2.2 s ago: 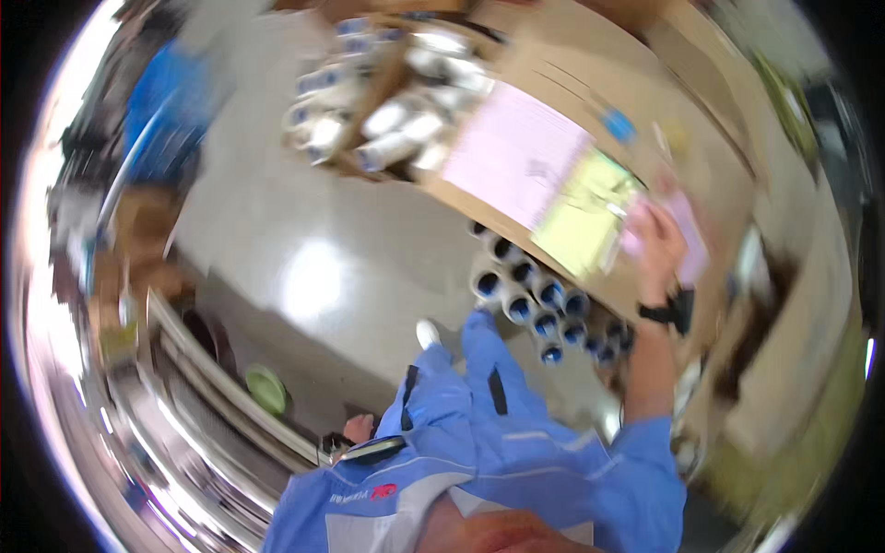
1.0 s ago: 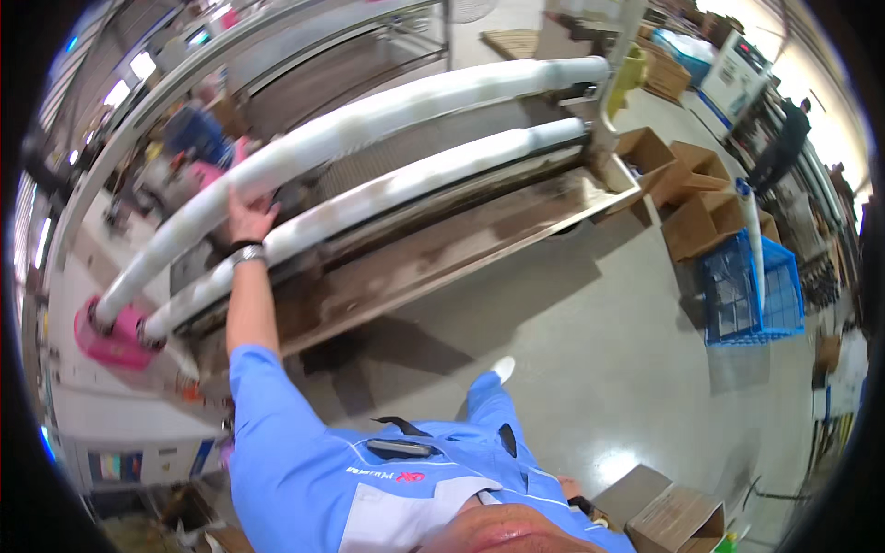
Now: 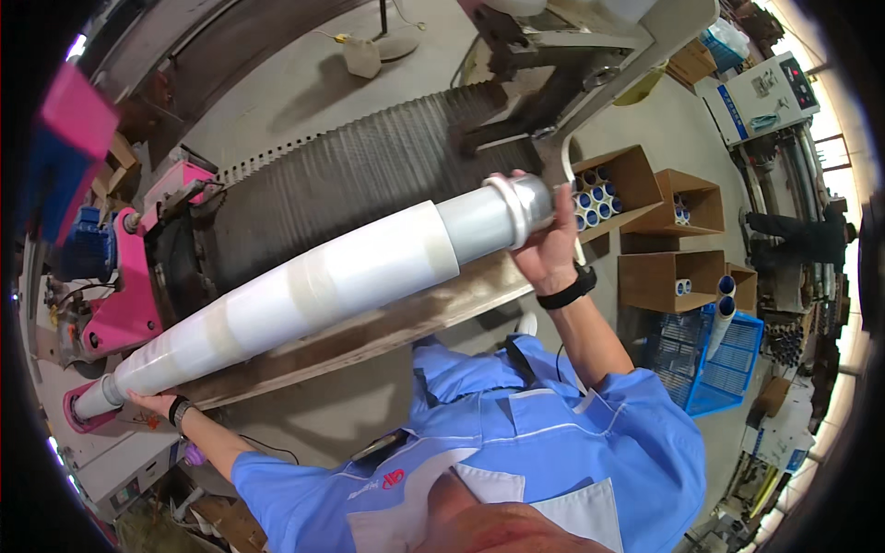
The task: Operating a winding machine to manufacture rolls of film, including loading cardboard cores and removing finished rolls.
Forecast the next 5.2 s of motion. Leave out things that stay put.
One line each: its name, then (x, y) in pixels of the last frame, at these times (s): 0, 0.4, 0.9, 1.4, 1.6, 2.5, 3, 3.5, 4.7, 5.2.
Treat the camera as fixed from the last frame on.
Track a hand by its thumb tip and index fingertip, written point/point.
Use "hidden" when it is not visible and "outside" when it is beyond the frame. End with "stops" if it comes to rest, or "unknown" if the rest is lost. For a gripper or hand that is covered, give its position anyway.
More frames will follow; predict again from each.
row of cut white film rolls: (311, 290) (532, 202) (621, 196) (621, 196) (621, 196) (621, 196) hidden hidden hidden hidden
short white film roll with blue core: (149, 368) (244, 328) (514, 191) (581, 253) (666, 276) (653, 279) stops
narrow white film offcut ring: (506, 210) (686, 148) (671, 224) (637, 318) (638, 326) (633, 172) hidden hidden hidden hidden
row of cut white film rolls: (252, 308) (252, 308) (252, 308) (252, 308) (252, 308) (252, 308) (252, 308) hidden (503, 204) (509, 193)
short white film roll with blue core: hidden hidden hidden hidden hidden hidden hidden hidden (664, 212) (706, 256)
short white film roll with blue core: hidden hidden hidden hidden hidden hidden hidden hidden (429, 228) (537, 253)
narrow white film offcut ring: hidden hidden hidden hidden hidden hidden hidden hidden (691, 211) (717, 264)
left hand: (126, 394)/(133, 375) (263, 339)/(261, 296) (617, 189)/(602, 172) (661, 254)/(661, 226) (694, 263)/(695, 244) (470, 367)/(467, 368) (311, 392)/(317, 392) (192, 383)/(192, 379) (505, 203)/(503, 202) (546, 254)/(532, 244)
right hand: (565, 185)/(516, 173) (691, 153)/(669, 129) (670, 222)/(670, 218) (648, 307)/(638, 307) (648, 317)/(639, 315) (660, 154)/(637, 155) (538, 201)/(523, 229) (452, 226)/(434, 232) (677, 205)/(688, 205) (704, 270)/(718, 262)

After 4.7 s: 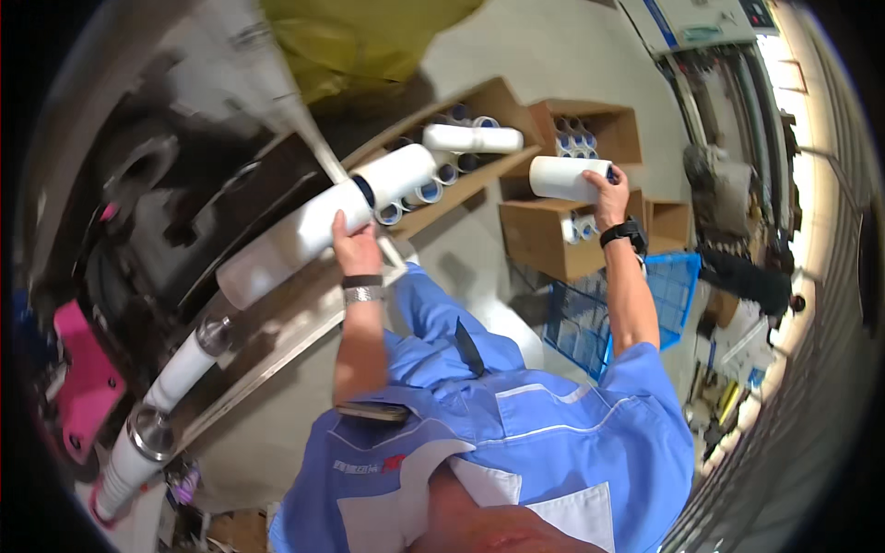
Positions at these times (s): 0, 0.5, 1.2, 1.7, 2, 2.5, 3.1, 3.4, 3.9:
row of cut white film rolls: (339, 210) (344, 192) (420, 161) (420, 161) hidden hidden hidden hidden hidden
short white film roll with blue core: (568, 178) (633, 216) hidden hidden hidden hidden hidden hidden hidden
short white film roll with blue core: (256, 272) (393, 259) (370, 237) (383, 212) hidden hidden hidden hidden hidden
narrow white film offcut ring: (608, 176) (648, 227) (534, 314) (515, 2) hidden hidden hidden hidden hidden
left hand: (335, 214)/(338, 207) (402, 263)/(386, 247) (377, 250)/(365, 245) (369, 296)/(359, 285) (327, 439)/(330, 440) (309, 494)/(313, 489) (249, 506)/(253, 500) (148, 497)/(144, 491) (109, 475)/(107, 464)
right hand: (586, 171)/(605, 164) (630, 235)/(649, 224) (517, 323)/(527, 308) (560, 20)/(503, 17) (351, 266)/(353, 268) (177, 517)/(168, 510) unknown

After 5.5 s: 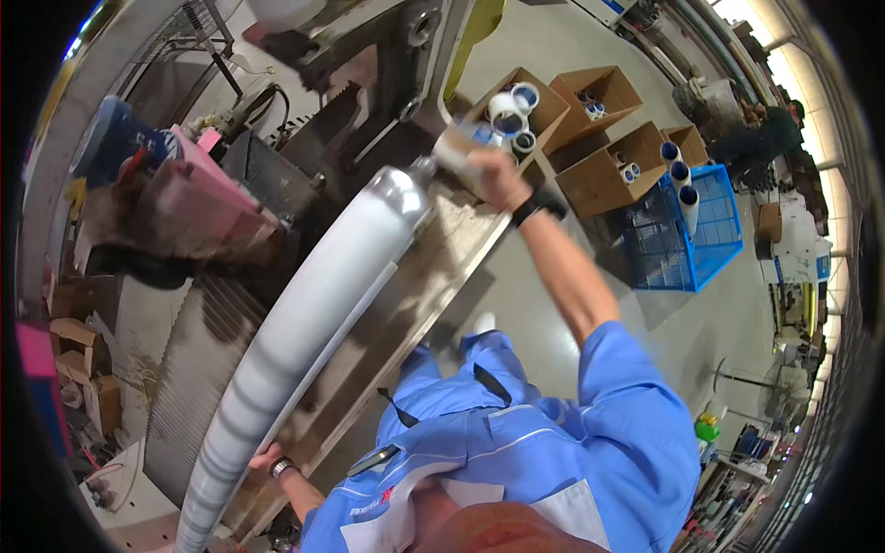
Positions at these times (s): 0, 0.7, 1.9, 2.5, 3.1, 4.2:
long white film roll on a cardboard core: (690, 212) (690, 212) (690, 210) (727, 147) (643, 134) (467, 70)
row of white film rolls with brown core end: (339, 339) (501, 125) (585, 104) hidden hidden hidden
short film offcut with brown core end: (462, 155) hidden (617, 162) stops
left hand: (235, 454)/(237, 435) (459, 175)/(455, 180) (660, 204)/(663, 187) (727, 137)/(728, 127) (559, 96)/(532, 79) (326, 247)/(302, 264)
right hand: (459, 175)/(454, 153) (533, 143)/(528, 125) (685, 226)/(665, 224) (708, 190)/(700, 164) (699, 166)/(678, 162) (570, 165)/(546, 164)

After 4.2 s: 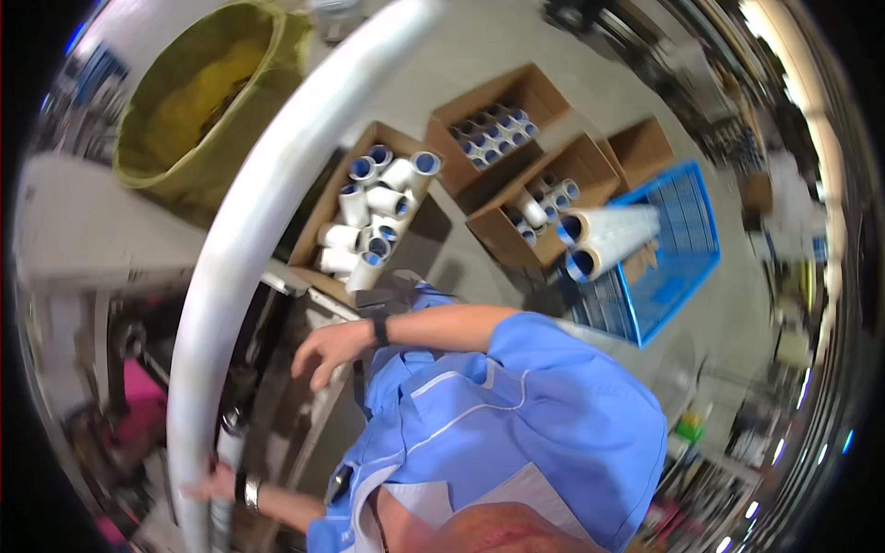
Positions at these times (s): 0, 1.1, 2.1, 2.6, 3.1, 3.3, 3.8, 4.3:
long white film roll on a cardboard core: (242, 228) (188, 490) (188, 490) (188, 490) (198, 510) (200, 526) (200, 544) (196, 532)
long white film roll on a cardboard core: (611, 249) (550, 249) (377, 237) (366, 212) (272, 400) (244, 460) (237, 483) (235, 482)
left hand: (179, 466)/(182, 454) (639, 242)/(643, 204) (242, 401)/(243, 383) (273, 386)/(260, 386) (216, 482)/(224, 481) (217, 500)/(228, 504) (217, 517)/(220, 517) (218, 531)/(222, 526)
right hand: (321, 378)/(306, 369) (637, 250)/(618, 230) (459, 170)/(439, 161) (310, 345)/(301, 343) (236, 376)/(226, 311) (193, 433)/(184, 380) (195, 512)/(177, 470) (194, 507)/(181, 482)

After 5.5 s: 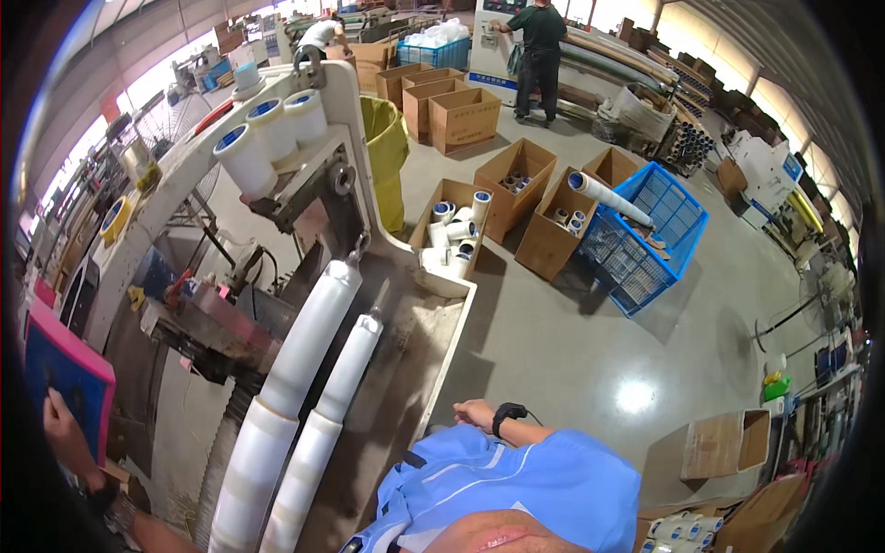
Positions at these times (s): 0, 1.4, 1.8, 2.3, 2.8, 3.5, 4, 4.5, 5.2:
long white film roll on a cardboard core: (249, 484) (249, 484) (239, 537) stops
long white film roll on a cardboard core: (297, 491) (297, 491) (297, 491) outside (280, 543) stops
right hand: (453, 406)/(454, 413) (533, 424)/(535, 422) (478, 416)/(482, 418) (353, 429)/(341, 417) (450, 394)/(451, 396) (508, 397)/(509, 402) (511, 389)/(512, 396) (461, 389)/(460, 391) (360, 405)/(338, 380)

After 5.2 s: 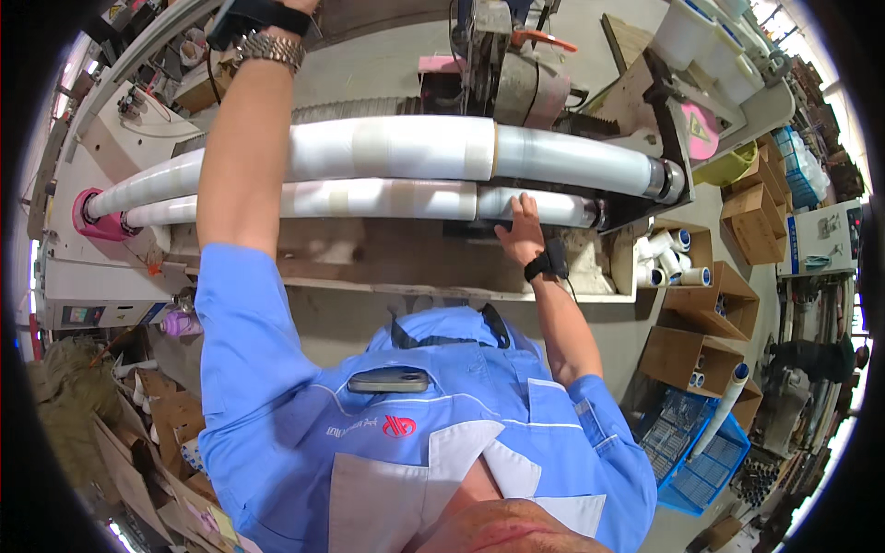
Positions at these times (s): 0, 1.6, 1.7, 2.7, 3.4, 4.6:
left hand: outside outside outside (355, 311)/(357, 317) (345, 334)/(347, 330) (330, 322)/(329, 328)
right hand: (498, 231)/(514, 202) (501, 240)/(516, 209) (501, 240)/(516, 211) (497, 395)/(499, 397) (479, 394)/(484, 388) (470, 379)/(470, 380)

